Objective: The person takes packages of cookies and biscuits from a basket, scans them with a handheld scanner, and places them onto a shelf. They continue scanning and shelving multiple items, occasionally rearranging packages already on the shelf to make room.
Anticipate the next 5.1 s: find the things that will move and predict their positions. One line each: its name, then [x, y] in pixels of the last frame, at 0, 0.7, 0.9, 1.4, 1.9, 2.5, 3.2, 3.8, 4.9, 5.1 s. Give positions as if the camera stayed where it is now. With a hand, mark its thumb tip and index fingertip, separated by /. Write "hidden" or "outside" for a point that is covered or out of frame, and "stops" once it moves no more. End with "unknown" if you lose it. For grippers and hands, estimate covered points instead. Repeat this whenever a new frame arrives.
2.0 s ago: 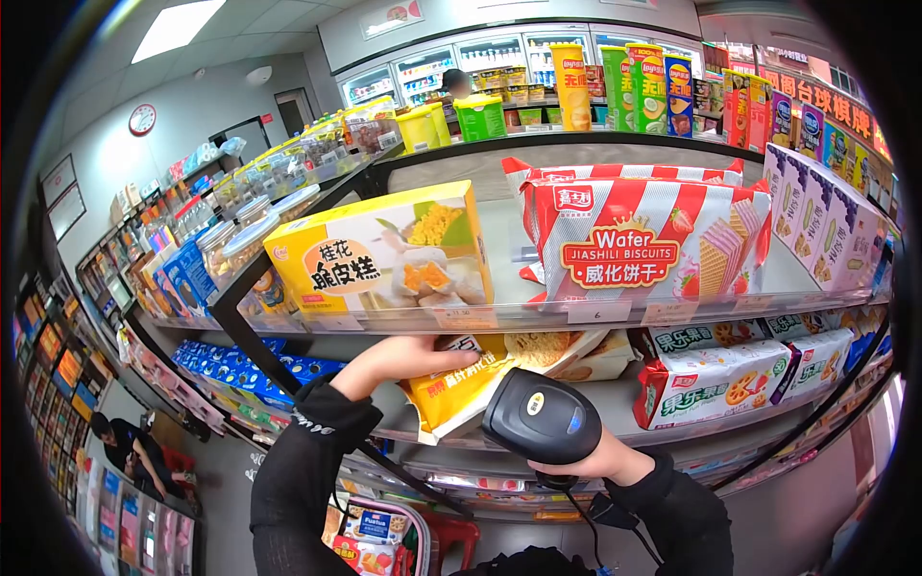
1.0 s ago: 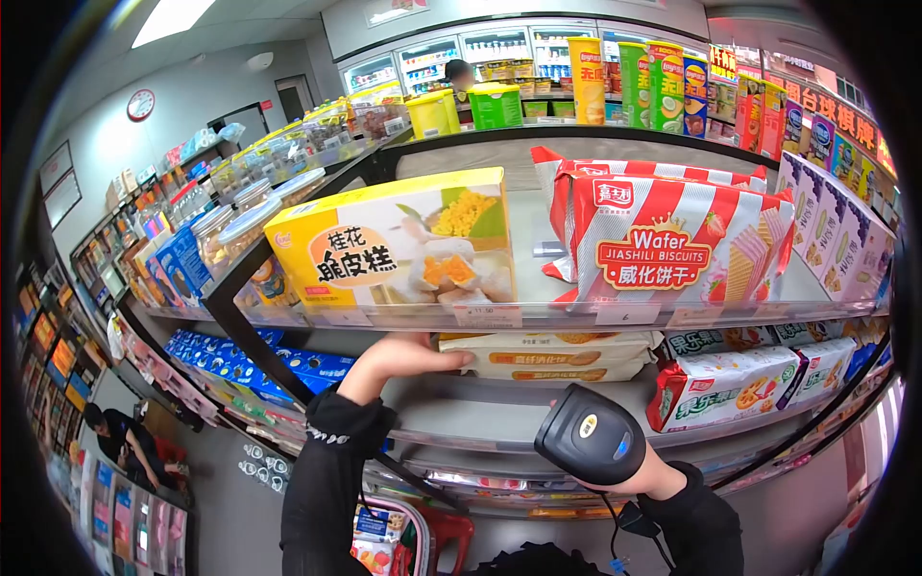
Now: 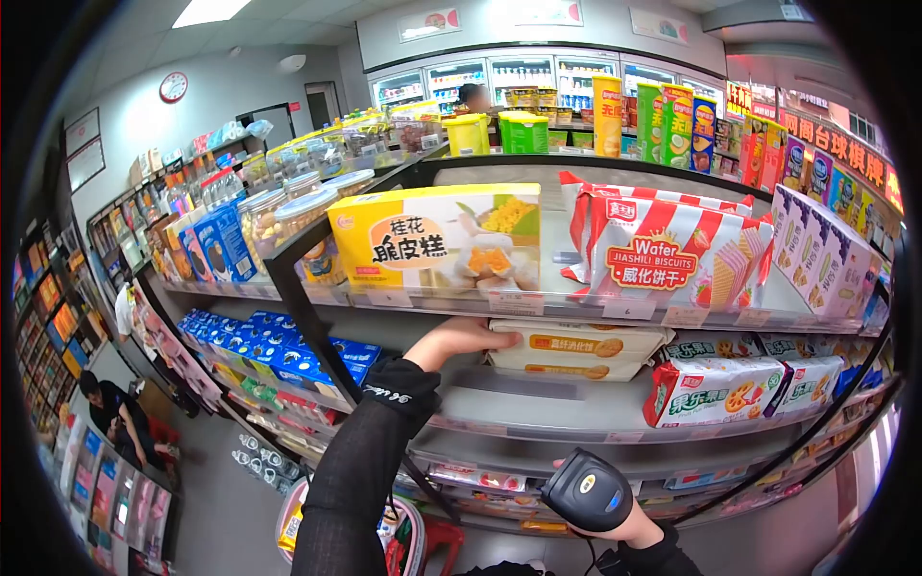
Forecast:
black handheld barcode scanner: [588, 491] [523, 531] [488, 529] [464, 546] [462, 561] outside outside outside [720, 493] [688, 518]
yellow and cream digestive biscuit pack: [294, 524] [294, 524] [294, 524] [301, 509] [300, 504] [257, 495] [367, 568] [465, 562] [527, 443] [545, 428]
left hand: [518, 341]/[519, 321] [360, 506]/[360, 491] [333, 528]/[331, 520] [328, 511]/[304, 488] [323, 514]/[305, 483] [249, 488]/[250, 475] [356, 552]/[383, 559] [459, 551]/[480, 559] [471, 422]/[486, 392] [497, 410]/[506, 382]
right hand: [568, 527]/[567, 471] [510, 561]/[509, 536] [478, 562]/[479, 540] [452, 575]/[456, 558] outside/[453, 570] outside outside outside [696, 544]/[703, 492] [678, 556]/[681, 497]

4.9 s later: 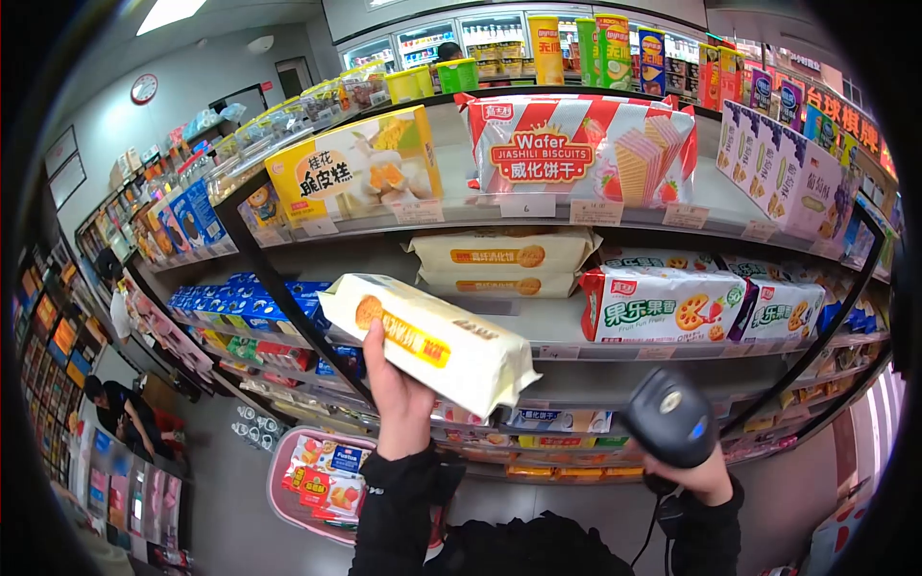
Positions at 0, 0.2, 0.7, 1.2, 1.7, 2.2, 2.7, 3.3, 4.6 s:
black handheld barcode scanner: [670, 418] [632, 445] [687, 401] [506, 409] [502, 380] [498, 354] [581, 340] [604, 352] [566, 329]
yellow and cream digestive biscuit pack: [429, 343] [446, 329] [413, 312] [409, 300] [391, 286] [396, 284] [359, 332] [423, 279] [448, 288]
left hand: [376, 323]/[398, 299] [400, 312]/[418, 290] [374, 295]/[392, 277] [368, 285]/[387, 267] [364, 278]/[377, 265] [374, 275]/[385, 264] [337, 320]/[357, 294] [441, 322]/[484, 267] [475, 333]/[496, 281]
right hand: [643, 477]/[650, 415] [621, 491]/[623, 419] [678, 436]/[685, 401] [530, 424]/[509, 375] [512, 401]/[491, 346] [496, 388]/[483, 305] [557, 384]/[549, 304] [581, 389]/[584, 319] [552, 366]/[563, 314]

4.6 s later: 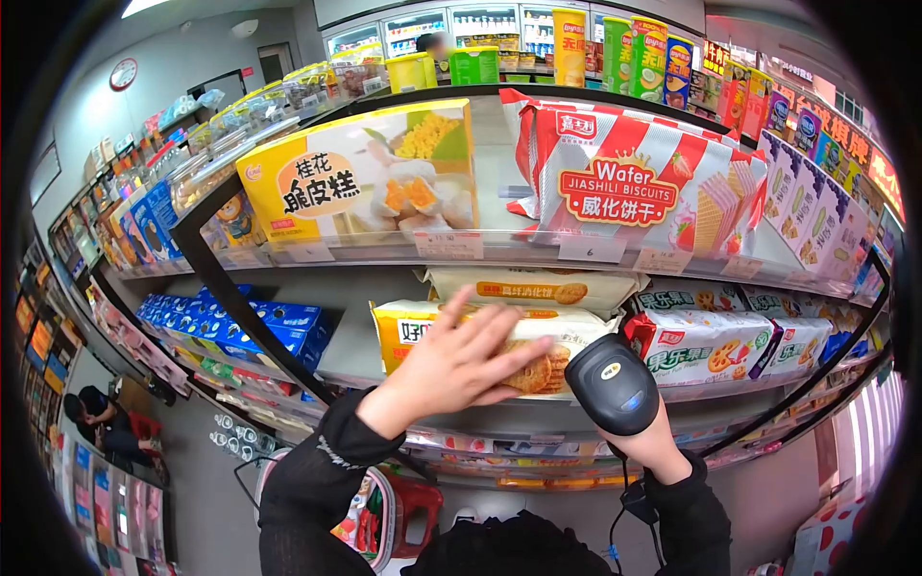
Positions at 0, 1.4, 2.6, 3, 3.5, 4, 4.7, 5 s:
yellow and cream digestive biscuit pack: [493, 350] [502, 345] [507, 352] [512, 352] [511, 350] stops
left hand: [511, 390]/[544, 336] [433, 373]/[399, 325] [398, 357]/[374, 301] [403, 337]/[404, 324] [425, 324]/[422, 312] [424, 370]/[407, 322] stops

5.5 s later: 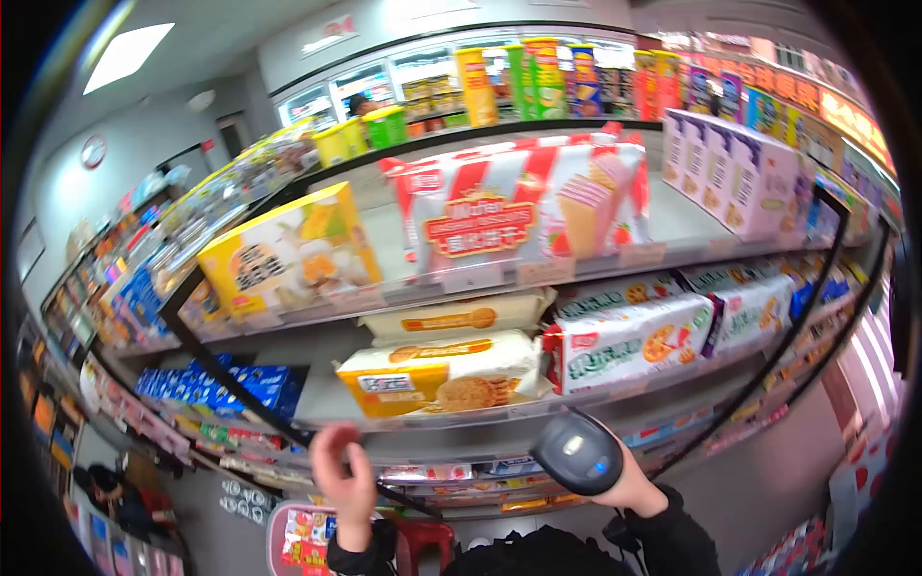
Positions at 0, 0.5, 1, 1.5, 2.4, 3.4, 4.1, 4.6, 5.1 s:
black handheld barcode scanner: [578, 452] [584, 505] [533, 550] outside outside outside outside outside outside
red and white strawberry pastry pack: [307, 554] [307, 554] [307, 554] [307, 554] [307, 554] [336, 564] [331, 570] [305, 575] outside
left hand: [359, 447]/[338, 425] [485, 516]/[483, 501] [493, 558]/[491, 538] outside outside [316, 558]/[318, 560] [307, 567]/[308, 564] outside/[290, 572] outside
right hand: [564, 488]/[572, 417] [576, 535]/[573, 499] [537, 572]/[524, 545] outside outside outside outside outside outside

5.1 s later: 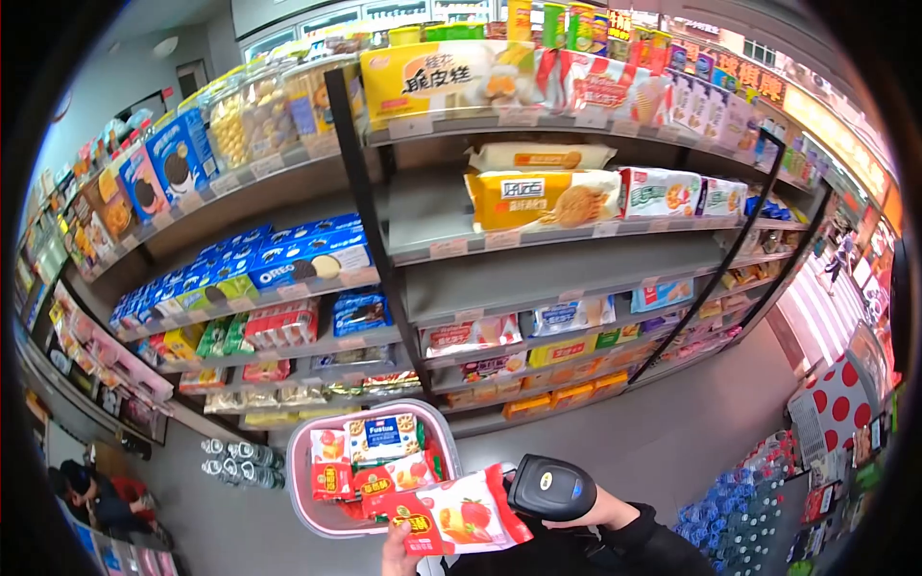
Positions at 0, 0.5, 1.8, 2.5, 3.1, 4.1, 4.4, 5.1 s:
black handheld barcode scanner: [552, 488] [576, 466] [694, 391] [677, 381] [672, 384] [706, 374] [741, 355] [716, 306]
red and white strawberry pastry pack: [457, 516] [490, 491] [598, 388] [637, 384] [631, 400] [662, 374] [644, 363] [665, 300]
left hand: [403, 524]/[409, 502] [452, 502]/[446, 484] [574, 337]/[616, 340] [605, 341]/[641, 343] [589, 362]/[630, 356] [634, 328]/[663, 335] [611, 328]/[619, 339] [641, 290]/[636, 298]
right hand: [542, 526]/[533, 479] [570, 506]/[563, 463] [704, 412]/[682, 385] [689, 401]/[676, 393] [686, 405]/[673, 397] [719, 393]/[699, 380] [737, 372]/[723, 347] [713, 321]/[708, 299]

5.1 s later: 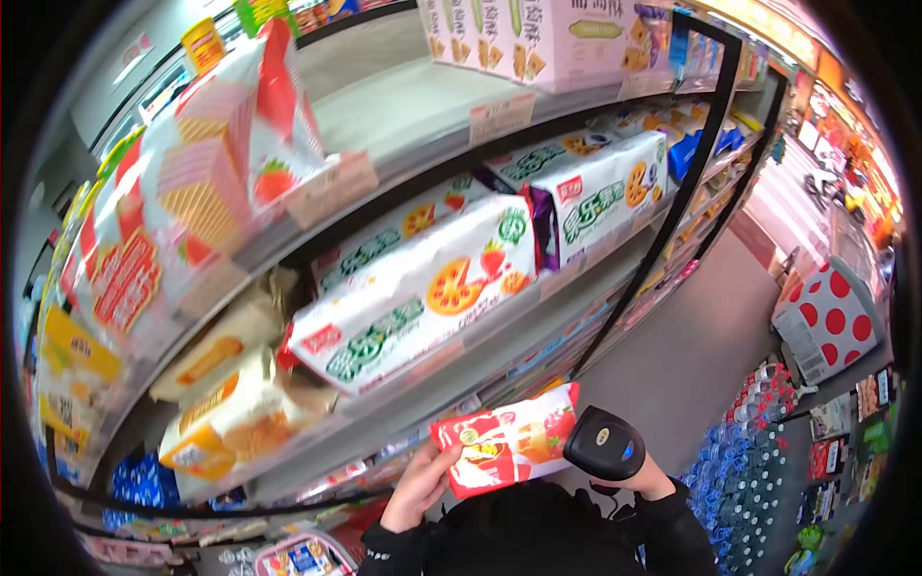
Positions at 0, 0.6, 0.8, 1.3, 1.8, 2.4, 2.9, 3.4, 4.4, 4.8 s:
black handheld barcode scanner: [604, 444] [623, 381] [650, 351] [700, 314] [699, 308] [698, 313] [622, 362] [487, 505] [395, 517] [380, 529]
red and white strawberry pastry pack: [507, 439] [525, 372] [549, 337] [600, 274] hidden hidden hidden hidden hidden hidden
left hand: [456, 443]/[465, 435] [464, 381]/[466, 369] [484, 340]/[483, 334] [558, 283]/[550, 266] [567, 244]/[550, 232] [566, 274]/[559, 260] [522, 414]/[512, 397] outside/[355, 567] outside outside
right hand: [589, 482]/[590, 427] [601, 416]/[611, 363] [635, 382]/[638, 332] [697, 341]/[685, 301] [699, 335]/[685, 299] [699, 341]/[678, 309] [637, 393]/[606, 375] [506, 529]/[476, 512] [416, 538]/[385, 516] [401, 555]/[375, 528]

